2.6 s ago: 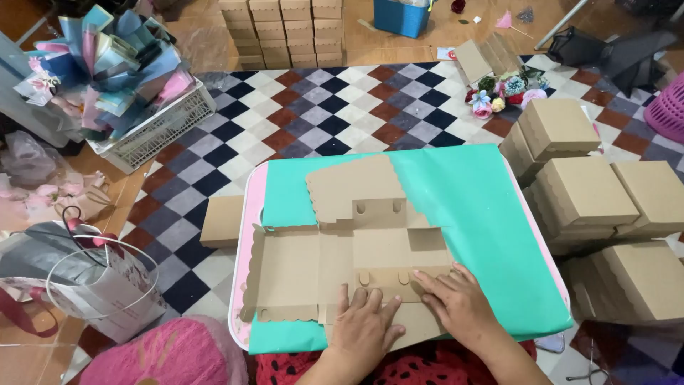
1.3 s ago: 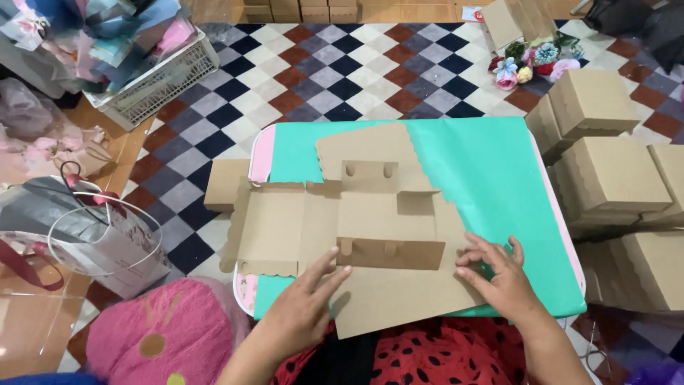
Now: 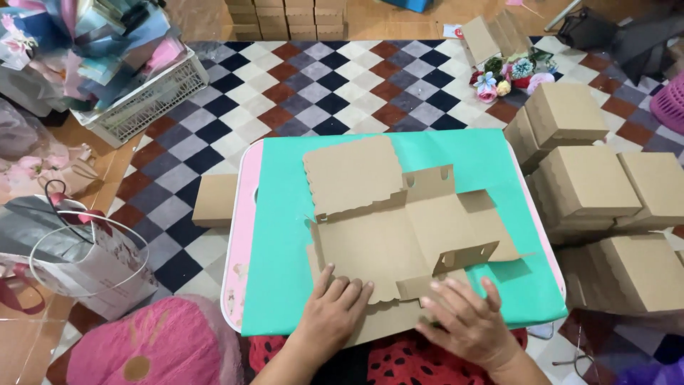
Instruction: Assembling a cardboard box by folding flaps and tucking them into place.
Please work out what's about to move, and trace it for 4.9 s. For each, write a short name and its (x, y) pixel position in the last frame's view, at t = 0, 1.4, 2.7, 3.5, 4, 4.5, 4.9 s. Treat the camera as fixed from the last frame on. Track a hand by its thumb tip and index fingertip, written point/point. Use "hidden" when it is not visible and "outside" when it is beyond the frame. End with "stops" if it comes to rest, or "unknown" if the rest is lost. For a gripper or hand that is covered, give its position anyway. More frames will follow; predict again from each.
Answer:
left hand: (356, 298)/(370, 285) (340, 303)/(354, 298) (346, 295)/(351, 294) (392, 331)/(376, 287) (359, 320)/(365, 299) (310, 313)/(313, 310) (311, 311)/(309, 306)
right hand: (413, 324)/(424, 304) (410, 319)/(392, 304) (405, 286)/(400, 277) (405, 308)/(389, 290) (409, 301)/(391, 290) (412, 298)/(391, 290) (414, 299)/(391, 290)

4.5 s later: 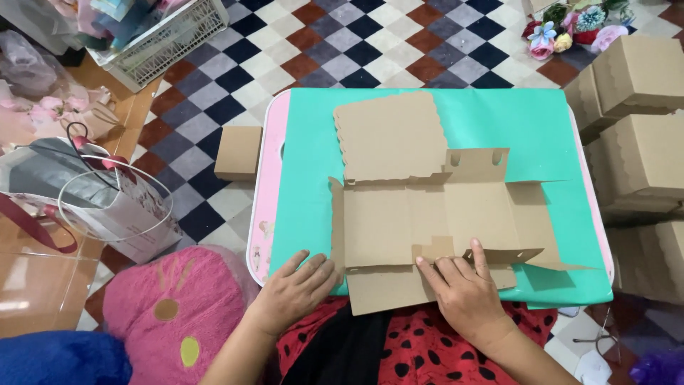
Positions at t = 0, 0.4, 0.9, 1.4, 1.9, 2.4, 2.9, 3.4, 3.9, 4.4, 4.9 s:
brown cardboard box with scalloped flaps: (436, 219) (437, 219) (437, 219) (432, 215) (401, 196) (406, 202) (402, 210) (382, 216) (396, 200) (386, 205) (392, 201)
left hand: (334, 276)/(338, 273) (335, 274)/(333, 269) (337, 256)/(326, 236) (334, 247)/(329, 227) (302, 197)/(292, 167) (408, 254)/(424, 255) (420, 268)/(438, 270) (434, 249)/(436, 250) (447, 253)/(458, 231) (431, 258)/(433, 219) (412, 226)/(413, 224)
right hand: (441, 269)/(420, 259) (443, 270)/(419, 259) (442, 274)/(417, 258) (467, 273)/(488, 249) (490, 299)/(490, 270) (504, 277)/(498, 272) (497, 269)/(476, 254) (486, 277)/(503, 254) (458, 273)/(476, 228) (445, 253)/(456, 226) (463, 238)/(469, 220)

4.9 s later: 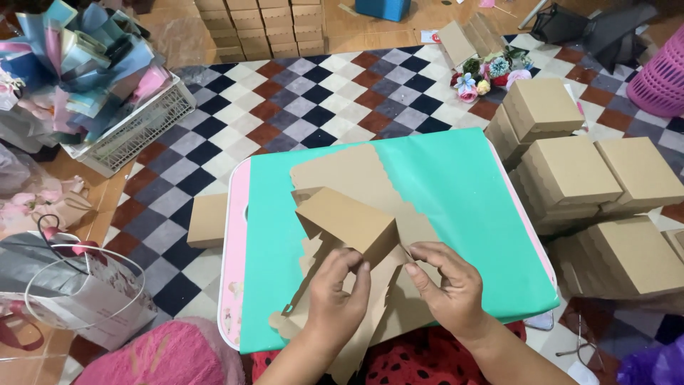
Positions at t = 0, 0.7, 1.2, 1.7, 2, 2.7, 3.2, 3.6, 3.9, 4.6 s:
brown cardboard box with scalloped flaps: (342, 244) (338, 251) (339, 257) stops
left hand: (363, 264)/(363, 262) (380, 274)/(380, 280) (379, 277)/(379, 281) stops
right hand: (410, 268)/(412, 250) (391, 269)/(397, 257) (390, 273)/(396, 258) (389, 275)/(394, 262) stops

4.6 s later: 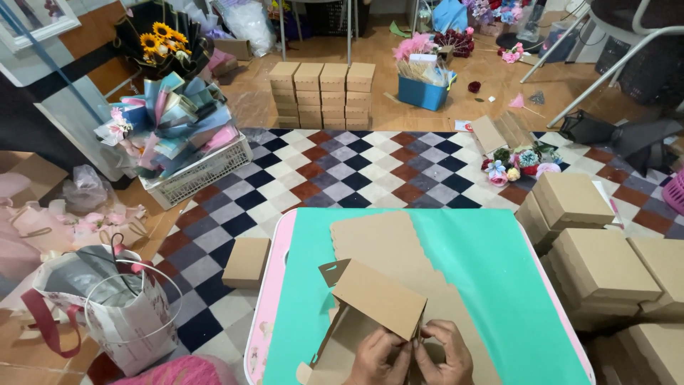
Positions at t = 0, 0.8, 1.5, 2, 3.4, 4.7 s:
brown cardboard box with scalloped flaps: (367, 314) (368, 315) (367, 317) (369, 315) (368, 316) (374, 302)
right hand: (418, 341)/(421, 328) (418, 336)/(422, 328) (419, 342)/(424, 329) (421, 344)/(426, 328) (420, 342)/(426, 329) (442, 337)/(433, 327)

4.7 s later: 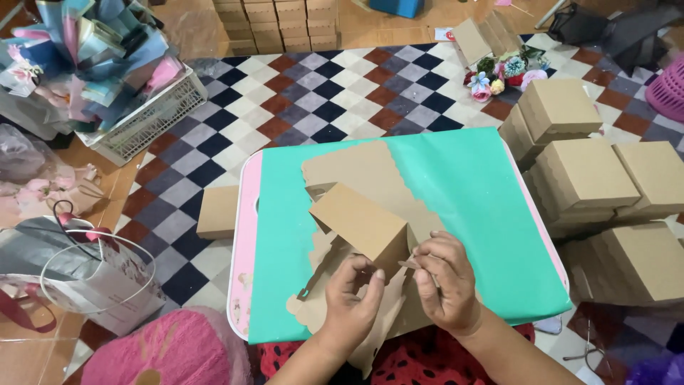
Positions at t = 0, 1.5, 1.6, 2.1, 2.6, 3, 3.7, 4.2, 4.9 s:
brown cardboard box with scalloped flaps: (351, 244) (355, 246) (356, 248) (355, 243) (348, 232) (346, 245) (357, 241) (350, 236) (364, 236)
left hand: (379, 272)/(377, 273) (387, 273)/(387, 270) (390, 274)/(390, 270) (380, 267)/(382, 261) (324, 246)/(323, 232) (387, 270)/(384, 242) (420, 282)/(395, 253) (397, 250)/(396, 242) (401, 261)/(377, 237)
right hand: (423, 273)/(414, 263) (401, 276)/(402, 269) (400, 277)/(401, 269) (391, 298)/(385, 275) (404, 305)/(421, 264) (404, 272)/(416, 242) (423, 247)/(421, 246) (420, 248)/(421, 242) (417, 265)/(428, 244)

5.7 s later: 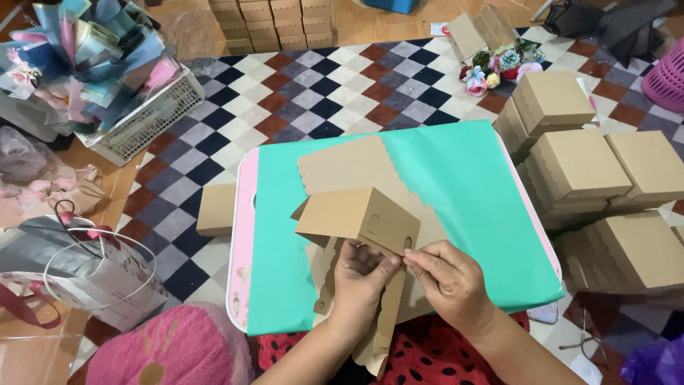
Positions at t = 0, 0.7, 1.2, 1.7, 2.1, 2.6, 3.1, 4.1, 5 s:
brown cardboard box with scalloped flaps: (356, 233) (359, 237) (373, 234) (388, 245) (347, 269) (340, 263) (333, 232) (333, 220) (332, 214)
left hand: (397, 259)/(377, 240) (389, 255)/(389, 244) (325, 224)/(323, 197) (377, 299)/(396, 264) (375, 342)/(378, 304) (358, 267)/(374, 240) (366, 243)/(365, 235) (380, 231)/(372, 226) (372, 230)/(368, 217)
right hand: (409, 261)/(408, 252) (418, 286)/(404, 255) (408, 309)/(449, 290) (465, 267)/(446, 261) (385, 353)/(374, 340) (411, 259)/(404, 247) (412, 251)/(407, 238) (392, 234)/(394, 223) (391, 234)/(392, 221)

